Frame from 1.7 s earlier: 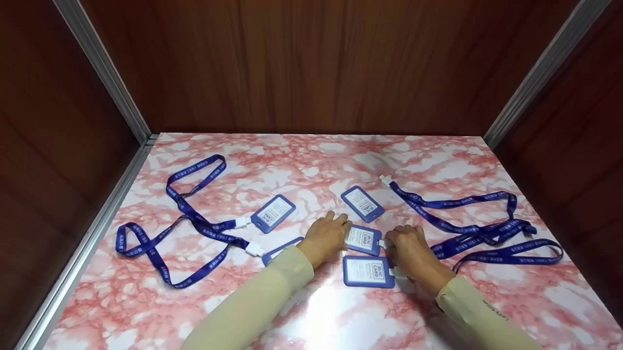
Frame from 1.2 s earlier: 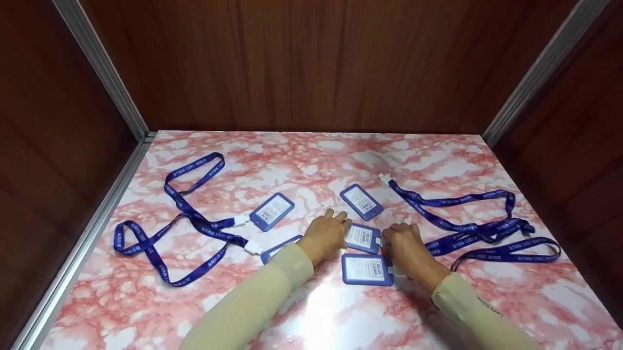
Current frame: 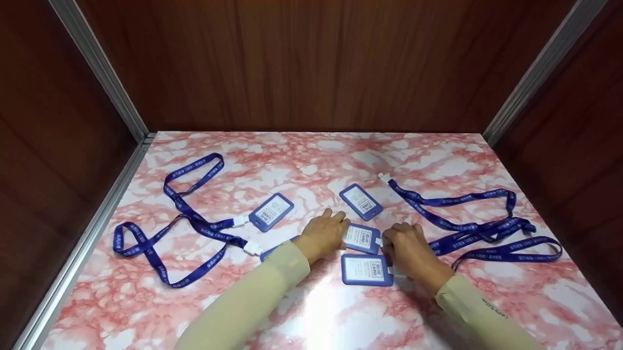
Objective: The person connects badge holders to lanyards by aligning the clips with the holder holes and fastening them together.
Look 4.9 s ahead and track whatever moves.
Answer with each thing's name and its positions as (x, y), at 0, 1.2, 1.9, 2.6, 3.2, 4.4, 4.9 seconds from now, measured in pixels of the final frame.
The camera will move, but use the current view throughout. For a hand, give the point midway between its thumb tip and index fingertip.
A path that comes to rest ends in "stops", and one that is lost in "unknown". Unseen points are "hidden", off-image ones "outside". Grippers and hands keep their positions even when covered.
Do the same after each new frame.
left hand: (353, 233) (351, 226) (341, 227) (331, 231) (324, 234) (315, 239) (313, 240)
right hand: (388, 244) (387, 240) (389, 232) (390, 224) (393, 211) (394, 190) (393, 184)

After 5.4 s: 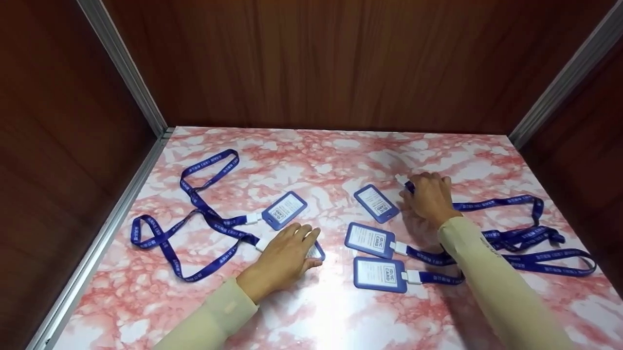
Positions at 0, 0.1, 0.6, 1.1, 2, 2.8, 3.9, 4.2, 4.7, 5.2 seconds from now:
left hand: (325, 242) (325, 242) (325, 241) (327, 241) (329, 239) (337, 231) (353, 218) (357, 215) (371, 210) (380, 207)
right hand: (410, 182) (410, 181) (408, 182) (408, 183) (406, 186) (410, 188) (413, 195) (411, 201) (413, 207) (415, 211)

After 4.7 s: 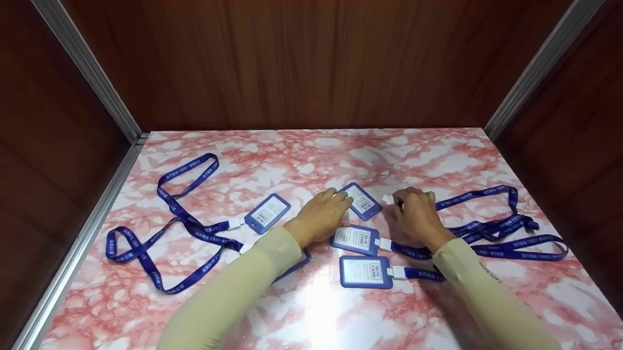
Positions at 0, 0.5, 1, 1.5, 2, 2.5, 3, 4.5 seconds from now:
left hand: (355, 208) (363, 205) (366, 204) (368, 202) (368, 200) (366, 203) stops

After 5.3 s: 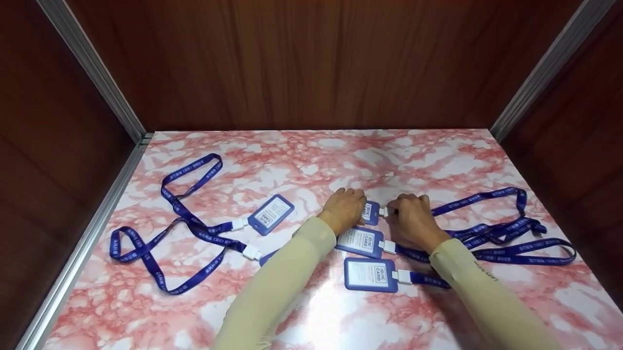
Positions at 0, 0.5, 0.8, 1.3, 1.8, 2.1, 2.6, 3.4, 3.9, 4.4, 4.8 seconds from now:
left hand: (368, 209) (369, 209) (368, 209) (368, 208) (368, 209) (368, 210) (369, 210) (369, 202) (357, 206) (339, 212) (327, 220)

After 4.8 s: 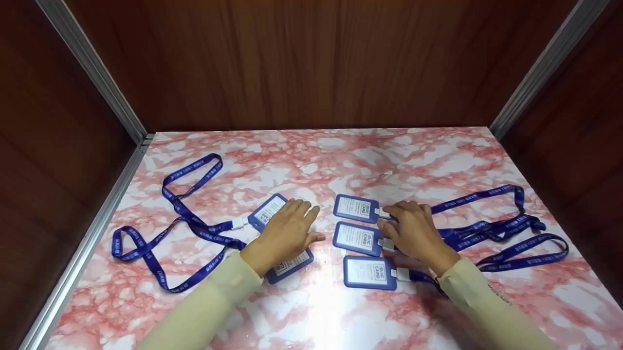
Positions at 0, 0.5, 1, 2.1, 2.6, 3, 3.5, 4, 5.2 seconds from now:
left hand: (326, 218) (312, 226) (299, 231) (263, 244) (256, 243) (257, 249) (258, 251) (256, 251) (252, 257)
right hand: (385, 212) (377, 220) (370, 224) (357, 234) (348, 238) (343, 240) (331, 241) (323, 240) (307, 244)

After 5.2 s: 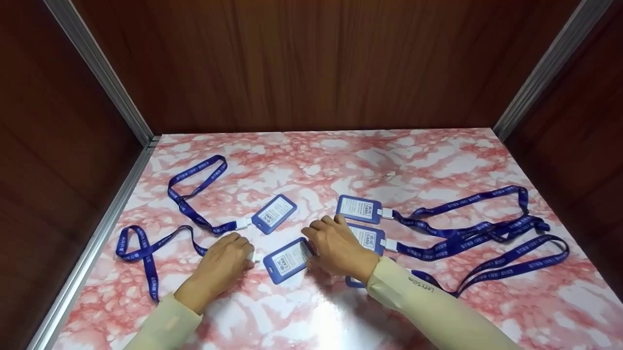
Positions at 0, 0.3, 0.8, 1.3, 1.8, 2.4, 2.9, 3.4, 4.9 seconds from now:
left hand: (256, 256) (256, 258) (254, 261) (255, 264) (254, 267) (258, 268) (260, 269) (262, 269) (266, 267)
right hand: (310, 244) (304, 250) (297, 257) (297, 257) (300, 259) stops

